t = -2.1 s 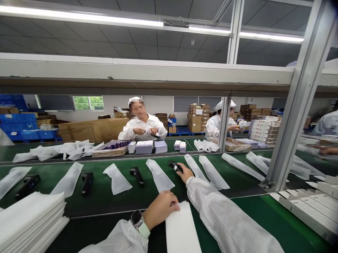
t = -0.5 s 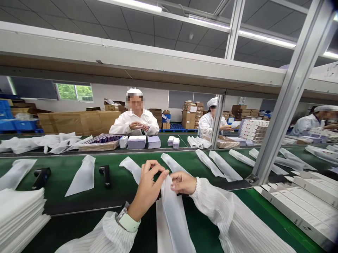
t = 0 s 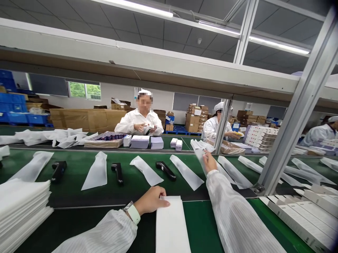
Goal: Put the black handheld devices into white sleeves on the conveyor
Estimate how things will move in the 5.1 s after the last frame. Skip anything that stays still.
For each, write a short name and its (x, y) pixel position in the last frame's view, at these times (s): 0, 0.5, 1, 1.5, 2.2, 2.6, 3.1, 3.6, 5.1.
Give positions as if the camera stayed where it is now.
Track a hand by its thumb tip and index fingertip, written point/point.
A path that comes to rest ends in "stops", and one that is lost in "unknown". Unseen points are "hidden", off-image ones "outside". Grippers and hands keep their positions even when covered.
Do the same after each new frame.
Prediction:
black handheld device: (166, 170) (171, 166) (177, 172) hidden hidden hidden hidden hidden hidden
black handheld device: (117, 172) (117, 172) (117, 172) (117, 172) (117, 172) (165, 163) (180, 169) (178, 171) hidden
black handheld device: (59, 171) (59, 171) (59, 171) (59, 171) (59, 171) (59, 171) (59, 171) (59, 171) (155, 169)
white foam sleeve: (202, 156) (245, 169) (245, 169) (245, 169) (245, 169) (245, 169) (245, 169) (245, 169) hidden
white foam sleeve: (172, 225) (173, 228) (173, 231) (178, 222) (243, 168) stops
white foam sleeve: hidden hidden hidden hidden (170, 225) (172, 222) (173, 225) (174, 225) (216, 171)
left hand: (171, 204)/(164, 203) (167, 197)/(169, 200) (169, 196)/(166, 200) (168, 177)/(164, 182) (171, 200)/(166, 201) (168, 197)/(169, 202) (170, 196)/(166, 199) (172, 197)/(167, 200) (172, 198)/(171, 203)
right hand: (204, 155)/(204, 151) (173, 172)/(172, 167) (174, 173)/(180, 158) (168, 189)/(166, 192) (181, 159)/(179, 154) (166, 169)/(166, 159) (176, 167)/(183, 153) (175, 165)/(180, 156) (157, 175)/(159, 167)

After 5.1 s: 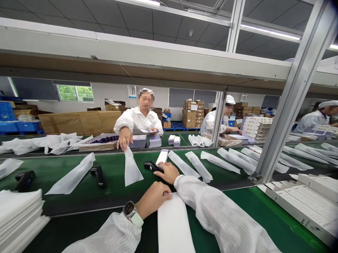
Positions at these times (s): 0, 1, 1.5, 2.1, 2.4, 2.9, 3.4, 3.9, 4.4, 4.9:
black handheld device: (153, 167) (173, 166) hidden hidden hidden hidden hidden hidden hidden hidden
black handheld device: (98, 176) (98, 176) (98, 176) (98, 176) (98, 176) (150, 169) (171, 152) (178, 167) (170, 173) hidden
white foam sleeve: (174, 223) (174, 225) (171, 215) (161, 196) (184, 166) (238, 166) stops
white foam sleeve: hidden hidden hidden hidden (171, 215) (171, 215) (172, 217) (175, 225) (185, 224) (175, 223)
left hand: (172, 195)/(171, 200) (173, 189)/(167, 196) (170, 175)/(167, 184) (158, 164)/(154, 160) (175, 192)/(172, 187) (174, 204)/(170, 202) (171, 202)/(169, 204) (174, 196)/(171, 198) (176, 188)/(168, 193) (167, 170)/(162, 177)
right hand: (156, 173)/(158, 165) (172, 161)/(177, 152) (168, 169)/(168, 179) (168, 183)/(161, 175) (183, 158)/(186, 152) (150, 178)/(151, 168) (170, 156)/(177, 149) (175, 167)/(182, 151) (170, 170)/(171, 170) (170, 193)/(155, 185)

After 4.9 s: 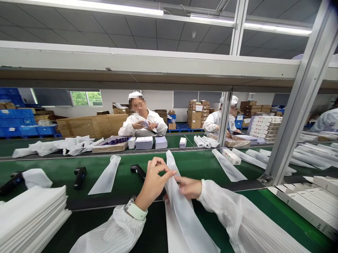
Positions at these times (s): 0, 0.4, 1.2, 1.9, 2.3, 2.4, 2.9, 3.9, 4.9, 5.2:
black handheld device: (138, 171) (138, 171) (153, 169) (179, 170) (175, 175) (174, 175) hidden hidden hidden hidden
black handheld device: (80, 176) (80, 176) (80, 176) (80, 176) (80, 176) (80, 176) (80, 176) (80, 176) (170, 161) (182, 164)
white foam sleeve: (185, 214) (203, 162) (221, 168) stops
white foam sleeve: hidden (180, 219) (181, 223) (182, 227) (182, 225) (181, 225) (180, 220) (194, 167) (215, 168) (215, 168)
white foam sleeve: hidden hidden hidden hidden hidden hidden hidden (182, 215) (184, 230) (185, 234)
left hand: (175, 170)/(170, 177) (183, 192)/(183, 183) (182, 197)/(181, 201) (185, 197)/(181, 201) (185, 197)/(178, 200) (187, 197)/(179, 199) (181, 179)/(175, 185) (185, 193)/(181, 183) (178, 201)/(174, 198) (177, 200)/(174, 197)
right hand: (178, 191)/(163, 184) (203, 148)/(209, 144) (160, 175)/(160, 172) (183, 160)/(188, 151) (179, 164)/(182, 158) (178, 165)/(180, 162) (184, 161)/(178, 186) (192, 162)/(194, 154) (173, 163)/(175, 157) (185, 164)/(188, 158)

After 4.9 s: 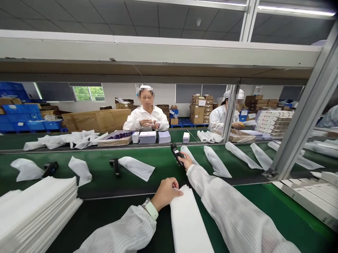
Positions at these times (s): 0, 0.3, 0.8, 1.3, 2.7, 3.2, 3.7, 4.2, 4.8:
black handheld device: (177, 155) (190, 158) (200, 158) (206, 164) hidden hidden hidden hidden hidden
black handheld device: (115, 167) (115, 167) (115, 167) (115, 167) (115, 167) (115, 167) (115, 167) (188, 155) (193, 164)
white foam sleeve: (189, 221) (190, 224) (192, 224) (195, 225) (192, 214) (209, 149) (213, 154) (254, 158) (254, 158)
white foam sleeve: hidden hidden hidden hidden hidden (190, 219) (190, 219) (198, 228) (205, 233)
left hand: (182, 194)/(179, 191) (182, 193)/(179, 190) (182, 188)/(182, 187) (182, 188)/(179, 191) (181, 171)/(178, 178) (174, 162)/(172, 152) (184, 192)/(178, 193) (182, 190)/(184, 191) (184, 186)/(181, 187)
right hand: (177, 158)/(179, 152) (190, 159)/(192, 153) (193, 157)/(197, 151) (184, 163)/(191, 145) (181, 163)/(172, 182) (201, 142)/(206, 137) (208, 153)/(212, 143) (183, 158)/(186, 149) (184, 162)/(188, 147)

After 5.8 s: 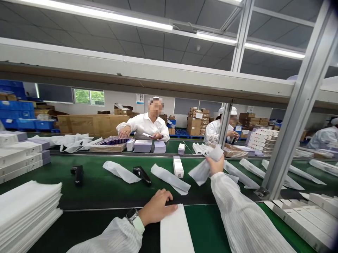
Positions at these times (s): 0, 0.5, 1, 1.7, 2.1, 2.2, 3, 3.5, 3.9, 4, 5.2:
black handheld device: (142, 175) (142, 175) (164, 164) (176, 169) (173, 175) (173, 177) hidden hidden hidden hidden hidden
black handheld device: (78, 174) (78, 174) (78, 174) (78, 174) (78, 174) (78, 174) (78, 174) (78, 174) (78, 174) (92, 174) (175, 172)
white foam sleeve: (206, 166) (242, 175) (242, 175) (242, 175) (242, 175) (242, 175) (242, 175) (242, 175) (242, 175) (242, 175) hidden
white foam sleeve: (176, 230) (174, 225) (175, 226) (177, 233) (176, 232) (176, 232) (162, 214) (204, 170) (257, 177) stops
left hand: (177, 202)/(173, 201) (176, 210)/(170, 209) (174, 203)/(172, 207) (169, 204)/(170, 206) (169, 204)/(168, 207) (170, 204)/(167, 208) (165, 169)/(163, 176) (177, 208)/(173, 206) (174, 207)/(170, 208) (174, 206)/(170, 208) (174, 195)/(169, 199)
right hand: (206, 156)/(214, 150) (180, 166)/(179, 159) (164, 169)/(165, 162) (173, 176)/(181, 155) (172, 182)/(177, 163) (171, 179)/(176, 166) (169, 209)/(156, 190) (202, 166)/(203, 162) unknown

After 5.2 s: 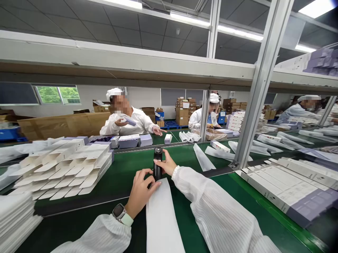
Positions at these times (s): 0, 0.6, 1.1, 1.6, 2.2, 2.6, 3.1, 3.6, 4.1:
white foam sleeve: (163, 216) (146, 212) (184, 147) (184, 157) (194, 160) (213, 167) (249, 186) stops
left hand: (158, 182)/(153, 186) (147, 156)/(146, 163) (149, 177)/(148, 170) (141, 171)/(140, 168) (144, 171)/(141, 162) (155, 176)/(155, 163) (150, 174)/(149, 163) (135, 172)/(133, 165) (131, 172)/(131, 167)
right hand: (155, 160)/(158, 152) (153, 186)/(143, 174) (178, 150)/(183, 143) (184, 153)/(190, 147) (191, 155)/(194, 148) (191, 163)/(193, 155) (194, 167)/(195, 158) (187, 172)/(186, 163) (188, 172)/(185, 164)

